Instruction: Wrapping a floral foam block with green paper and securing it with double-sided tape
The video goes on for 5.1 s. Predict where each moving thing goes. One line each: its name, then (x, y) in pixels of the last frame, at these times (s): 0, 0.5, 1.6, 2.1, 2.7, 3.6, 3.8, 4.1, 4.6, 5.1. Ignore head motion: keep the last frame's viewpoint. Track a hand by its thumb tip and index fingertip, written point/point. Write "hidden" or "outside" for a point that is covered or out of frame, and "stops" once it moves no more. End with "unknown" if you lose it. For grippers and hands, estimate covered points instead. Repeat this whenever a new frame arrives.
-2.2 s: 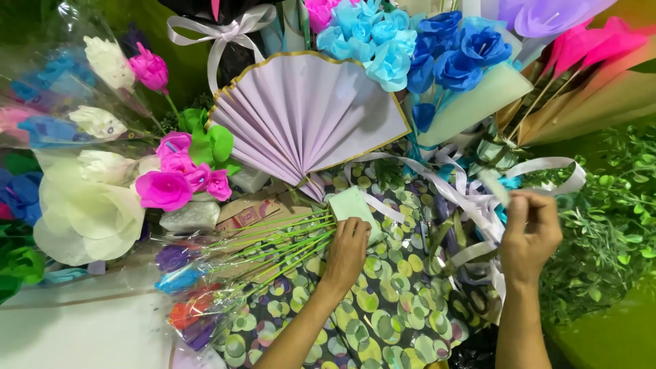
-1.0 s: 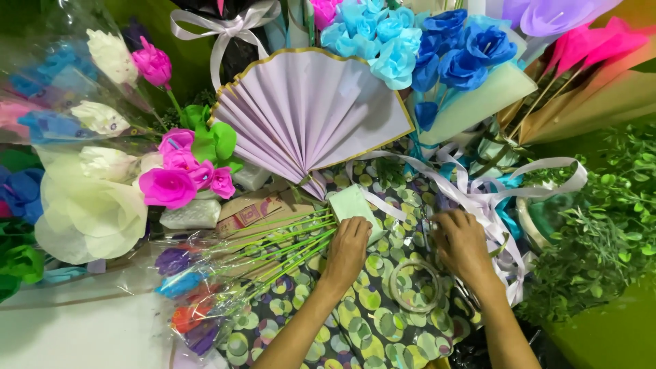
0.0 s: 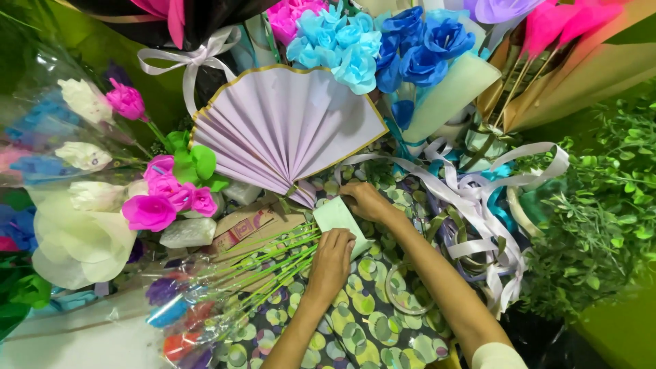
green paper-wrapped foam block with flower stems: (339, 223) (337, 222) (327, 223) (333, 222) (331, 217) (327, 214) (327, 212) (322, 209) (316, 202) (324, 220)
roll of double-sided tape: (409, 289) (408, 287) (345, 290) (345, 290) (345, 290) (356, 288) (365, 267) (353, 191) (315, 165) (306, 176)
left hand: (353, 242)/(355, 241) (349, 240)/(350, 240) (346, 241)/(346, 234) (343, 235)/(336, 209) (343, 236)/(337, 214) (356, 234)/(355, 237) (365, 230)/(354, 229) (351, 224)/(347, 219) (329, 215)/(326, 204) (327, 199)/(320, 191)
right hand: (349, 200)/(336, 196) (404, 283)/(401, 277) (356, 247)/(348, 239) (355, 238)/(351, 239) (348, 229)/(351, 226) (378, 270)/(372, 252) (393, 256)/(393, 248) (384, 198)/(384, 190) (345, 175)/(345, 169) (338, 178)/(340, 173)

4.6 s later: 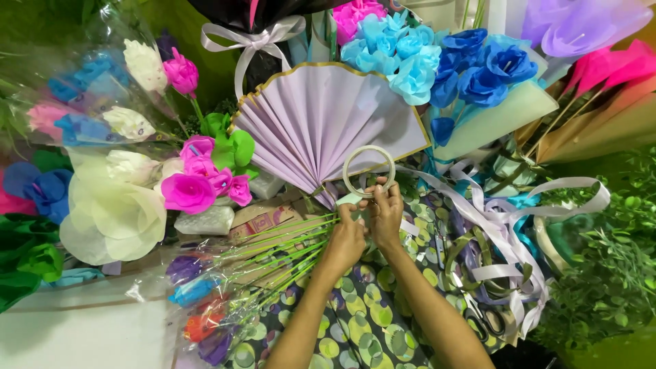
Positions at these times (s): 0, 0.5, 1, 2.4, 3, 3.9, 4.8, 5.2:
green paper-wrapped foam block with flower stems: (352, 208) (357, 228) (357, 228) (355, 218) stops
roll of double-sided tape: (368, 171) (360, 181) (352, 185) (352, 196) (415, 225) (401, 248) (402, 261) (406, 268)
left hand: (360, 224)/(358, 212) (361, 207)/(354, 198) (363, 189)/(361, 174) (370, 254)/(366, 234) (374, 239)/(370, 240) (367, 234)/(369, 217) (373, 236)/(373, 220) (373, 235)/(372, 220)
right hand: (379, 185)/(378, 179) (371, 187)/(372, 182) (349, 200)/(353, 193) (375, 184)/(369, 180) (404, 207)/(397, 204) (375, 222)/(374, 226) (388, 247)/(387, 222) (391, 256)/(381, 249)

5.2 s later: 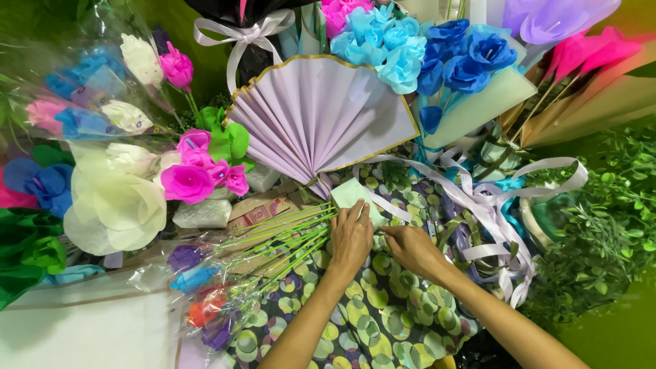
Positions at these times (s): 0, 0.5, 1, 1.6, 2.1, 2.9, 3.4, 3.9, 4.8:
green paper-wrapped foam block with flower stems: (355, 202) (356, 201) (358, 207) (359, 210) (359, 210) (359, 210) (354, 208) (360, 211) (369, 226)
roll of double-sided tape: (402, 249) (400, 255) (398, 262) (392, 265) (392, 266) (392, 273) (381, 285) stops
small dark thread snips: (433, 230) (433, 230) (436, 230) (431, 221) (399, 243) (419, 226) hidden hidden (421, 236)
left hand: (369, 220)/(368, 206) (375, 217)/(371, 212) (388, 238)/(387, 227) (379, 250)/(374, 233) (379, 250)/(373, 233) (376, 261)/(384, 249) (368, 259)/(373, 257) (364, 221)/(354, 197) (387, 216)/(380, 192)
right hand: (387, 239)/(377, 234) (386, 232)/(381, 227) (435, 236)/(438, 224) (432, 229)/(425, 222) (399, 237)/(407, 251) (414, 232)/(417, 218) (368, 216)/(362, 205) (382, 237)/(377, 205) (394, 241)/(392, 243)

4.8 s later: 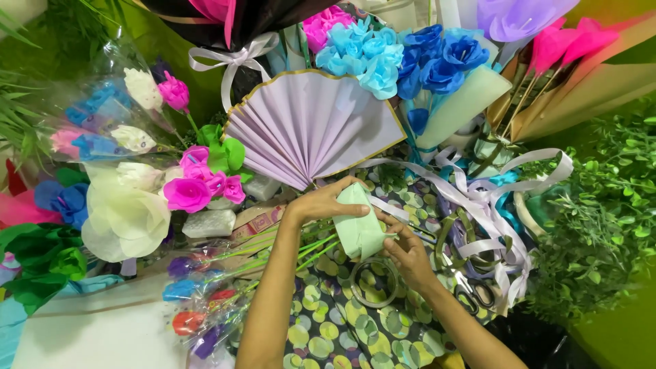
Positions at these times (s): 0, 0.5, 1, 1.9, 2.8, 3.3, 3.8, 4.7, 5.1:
green paper-wrapped foam block with flower stems: (359, 222) (365, 230) (360, 217) (352, 203) stops
roll of double-sided tape: (374, 283) (374, 283) (374, 282) (385, 206) (377, 141) (398, 139) (401, 132) (387, 119) (389, 122)
left hand: (370, 210)/(367, 189) (375, 217)/(372, 201) (365, 207)/(357, 180) (365, 194)/(375, 181) (365, 139)/(372, 127) (393, 131)/(408, 128) (381, 127)/(393, 120) (372, 129)/(372, 124) (372, 129)/(373, 129)
right hand: (383, 236)/(382, 239) (391, 237)/(387, 233) (377, 269)/(381, 256) (403, 190)/(401, 186) (398, 135)/(400, 130) (416, 140)/(408, 131) (418, 135)/(414, 130) (418, 130)/(420, 114) (420, 134)/(422, 117)

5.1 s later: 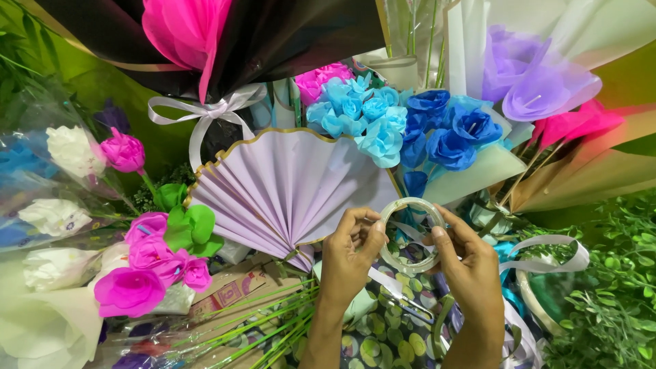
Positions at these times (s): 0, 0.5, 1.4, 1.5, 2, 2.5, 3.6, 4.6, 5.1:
roll of double-sided tape: (412, 235) (412, 233) (399, 220) (393, 218) (392, 217) (397, 213) stops
left hand: (382, 226)/(381, 223) (384, 226)/(382, 207) (410, 245)/(404, 213) (407, 243)/(400, 212) (411, 248)/(408, 212) (416, 249)/(415, 215) (415, 247)/(412, 215) (420, 250)/(416, 217) (420, 249)/(418, 217)
right hand: (436, 230)/(435, 205) (437, 228)/(435, 205) (415, 244)/(422, 213) (409, 242)/(412, 217) (415, 238)/(417, 223) (425, 235)/(426, 226) (426, 230)/(423, 225) (427, 234)/(434, 222) (425, 234)/(427, 222)

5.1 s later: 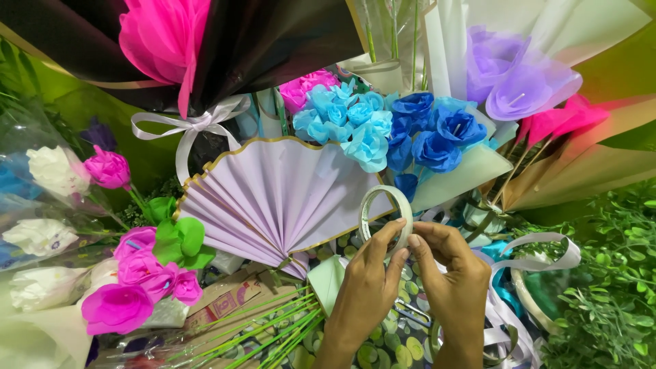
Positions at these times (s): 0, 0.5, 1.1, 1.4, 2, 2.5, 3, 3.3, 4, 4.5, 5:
roll of double-sided tape: (385, 219) (384, 220) (405, 256) (399, 255) (376, 264) (383, 267) (373, 265) (381, 269) (405, 267) (402, 268) (384, 275)
small dark thread snips: (412, 313) (412, 313) (412, 313) (412, 313) (412, 313) (408, 303) (418, 257) (424, 245) (453, 253) (449, 250) (431, 264)
left hand: (407, 254)/(403, 223) (406, 254)/(406, 223) (409, 268)/(415, 232) (402, 260)/(410, 228) (375, 244)/(391, 221) (380, 247)/(397, 229) (369, 240)/(381, 215) (379, 246)/(395, 222) (401, 263)/(419, 235) (406, 259)/(418, 243) (386, 253)/(404, 236)
right hand: (412, 240)/(414, 227) (415, 236)/(415, 236) (430, 235)/(428, 239) (432, 242)/(428, 248) (405, 286)/(405, 276) (414, 311)/(408, 292) (429, 271)/(423, 265) (426, 250)/(421, 247) (419, 247)/(418, 249) (418, 240)/(418, 236) (423, 268)/(432, 286)

